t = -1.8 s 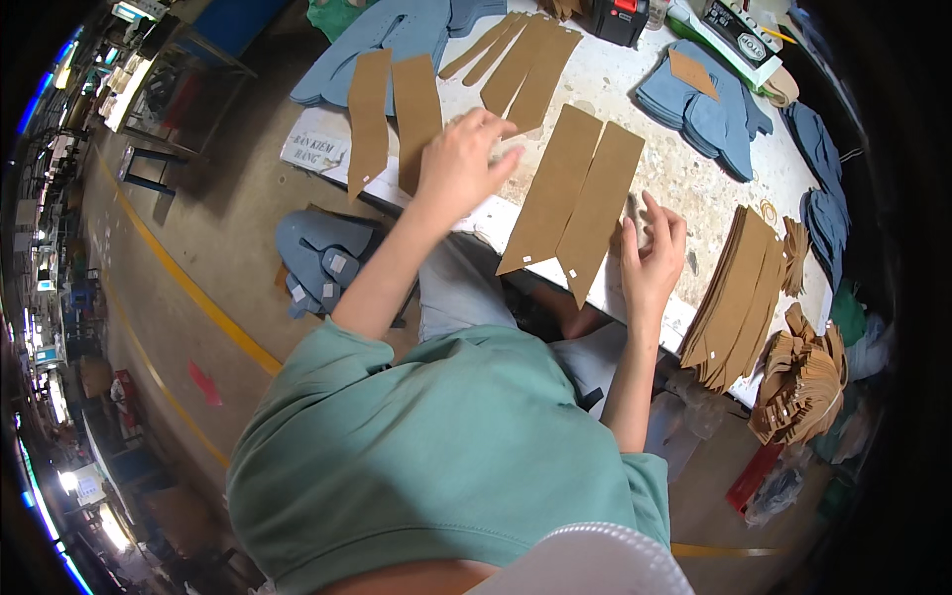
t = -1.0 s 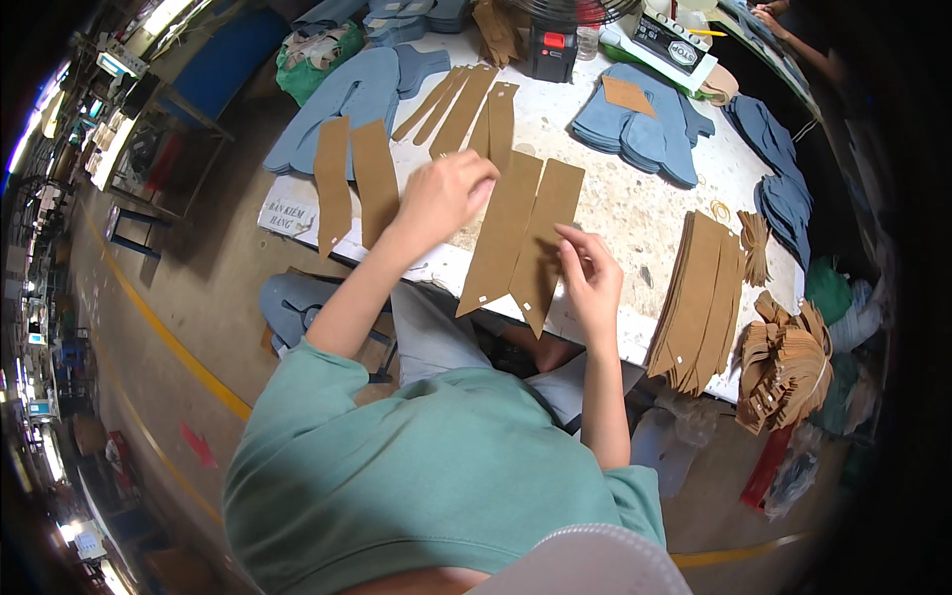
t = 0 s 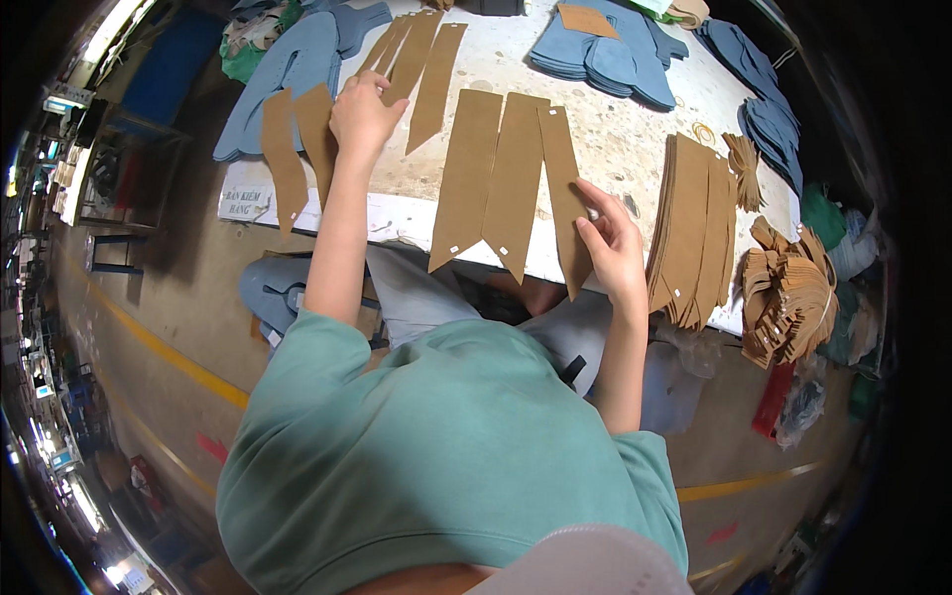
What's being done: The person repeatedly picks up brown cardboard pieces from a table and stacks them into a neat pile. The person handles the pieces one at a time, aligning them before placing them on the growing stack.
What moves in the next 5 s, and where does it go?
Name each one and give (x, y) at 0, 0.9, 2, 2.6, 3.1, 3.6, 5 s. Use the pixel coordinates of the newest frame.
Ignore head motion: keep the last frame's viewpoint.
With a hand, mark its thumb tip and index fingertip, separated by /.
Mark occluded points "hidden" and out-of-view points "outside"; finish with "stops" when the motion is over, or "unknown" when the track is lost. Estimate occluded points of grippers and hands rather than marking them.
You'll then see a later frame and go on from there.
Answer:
medium brown pointed strip: (564, 193) (660, 217) (590, 197) (589, 199) (587, 161) (587, 171) (587, 171)
medium brown pointed strip: (412, 57) (547, 99) (558, 192) (557, 195) (549, 185) stops
thin brown rounded strip: (378, 48) (378, 48) (378, 48) (378, 48) (378, 48) (370, 55) (508, 212)
left hand: (403, 100)/(379, 87) (557, 57)/(570, 30) (551, 213)/(555, 172) (536, 246)/(543, 202) (462, 224)/(459, 191) (356, 75)/(350, 72) (444, 192)/(432, 188)
right hand: (580, 224)/(580, 183) (696, 163)/(711, 115) (592, 210)/(601, 176) (599, 240)/(603, 208) (560, 198)/(571, 160) (517, 205)/(524, 166) (573, 221)/(580, 208)

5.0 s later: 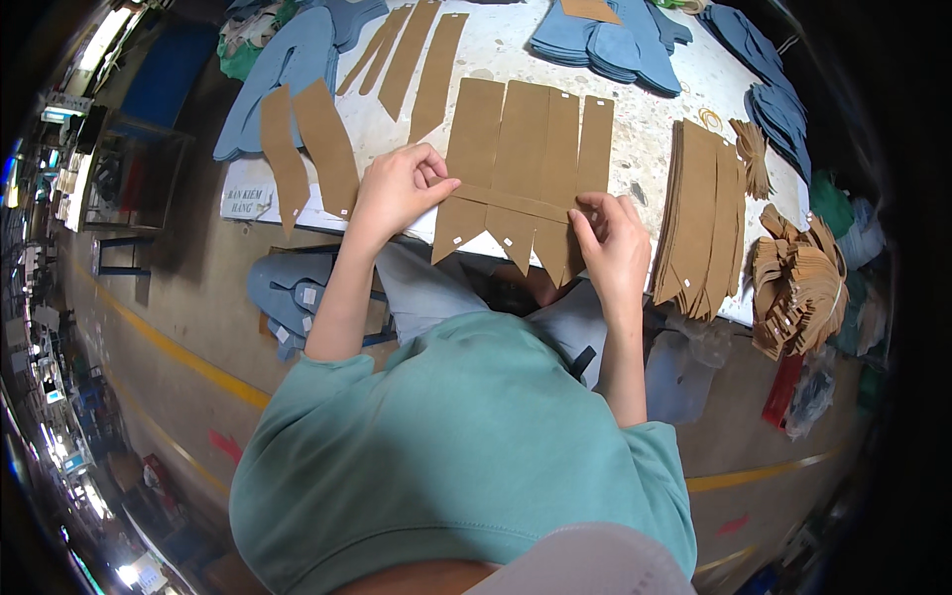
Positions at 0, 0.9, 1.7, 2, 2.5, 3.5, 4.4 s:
thin brown rounded strip: (513, 202) (511, 202) (511, 202) (511, 202) (515, 202) (628, 216) (734, 213)
thin brown rounded strip: (384, 52) (381, 48) (503, 220) (513, 224) (513, 213) (629, 222) (735, 217)
left hand: (447, 183)/(436, 179) (378, 78)/(360, 81) (432, 207)/(428, 208) (418, 198)/(412, 192) (428, 198)/(425, 190) (658, 208)/(659, 193) (729, 143)/(726, 138)
right hand: (580, 210)/(587, 197) (603, 194)/(601, 179) (582, 230)/(586, 226) (624, 239)/(627, 238) (599, 233)/(606, 225) (685, 193)/(705, 170) (735, 267)/(734, 264)

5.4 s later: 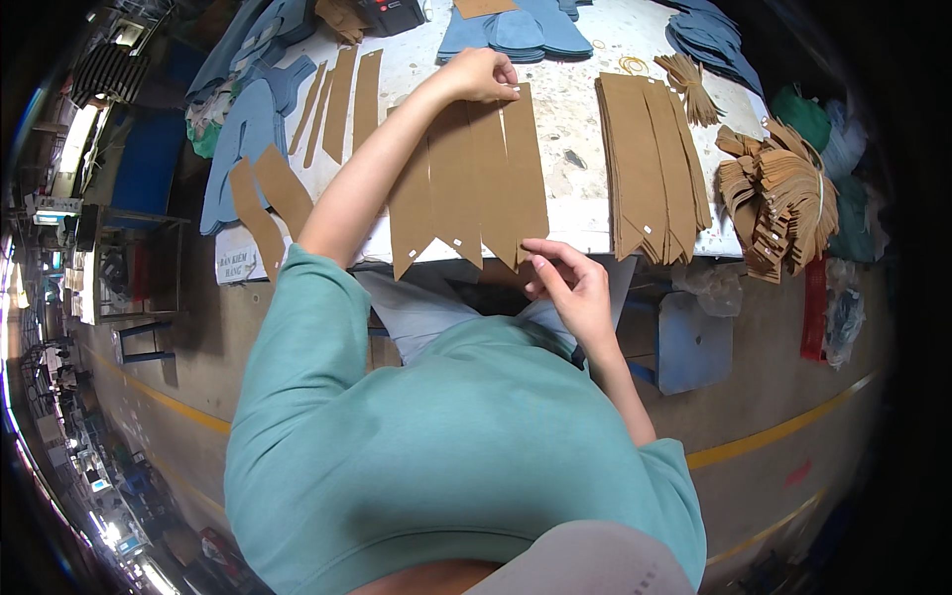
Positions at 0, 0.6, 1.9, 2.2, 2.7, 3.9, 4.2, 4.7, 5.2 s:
wide brown strip with slanted end: (411, 201) (411, 201) (411, 201) (411, 201) (411, 201) (411, 201) (399, 267) (375, 265) (605, 253)
wide brown strip with slanted end: (454, 178) (454, 178) (454, 178) (454, 178) (454, 178) (410, 181) (413, 187) (414, 179) (602, 150)
medium brown pointed strip: (525, 171) (492, 172) (654, 153) (671, 166) stops
medium brown pointed strip: (494, 176) (485, 194) (644, 170) (660, 175) (661, 179) hidden hidden hidden hidden
left hand: (514, 97)/(506, 82) (477, 90)/(477, 77) (617, 59)/(619, 43) (646, 82)/(644, 62) (651, 83)/(649, 62) (398, 103)/(396, 101) (404, 111)/(401, 106) (426, 102)/(422, 91) (589, 50)/(581, 47)
right hand: (535, 259)/(528, 241) (509, 267)/(495, 246) (670, 259)/(664, 235) (685, 261)/(679, 238) (682, 260)/(680, 241) (455, 291)/(438, 260) (451, 289)/(437, 263) (469, 216)/(476, 163) (613, 238)/(637, 203)

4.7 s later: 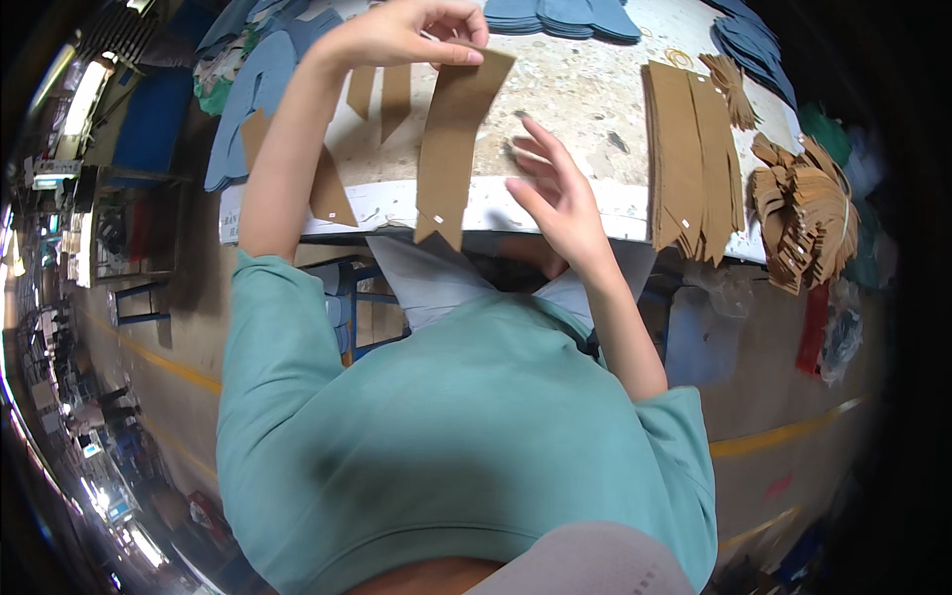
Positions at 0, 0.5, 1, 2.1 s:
wide brown strip with slanted end: (424, 231) (652, 243) (665, 233) hidden
wide brown strip with slanted end: (452, 141) (655, 138) (674, 151) (666, 151)
left hand: (472, 63)/(467, 51) (643, 36)/(633, 32) (656, 65)/(646, 56) (352, 197)/(342, 186)
right hand: (506, 187)/(518, 132) (652, 227)/(677, 196) (679, 232)/(678, 212) (538, 157)/(532, 135)

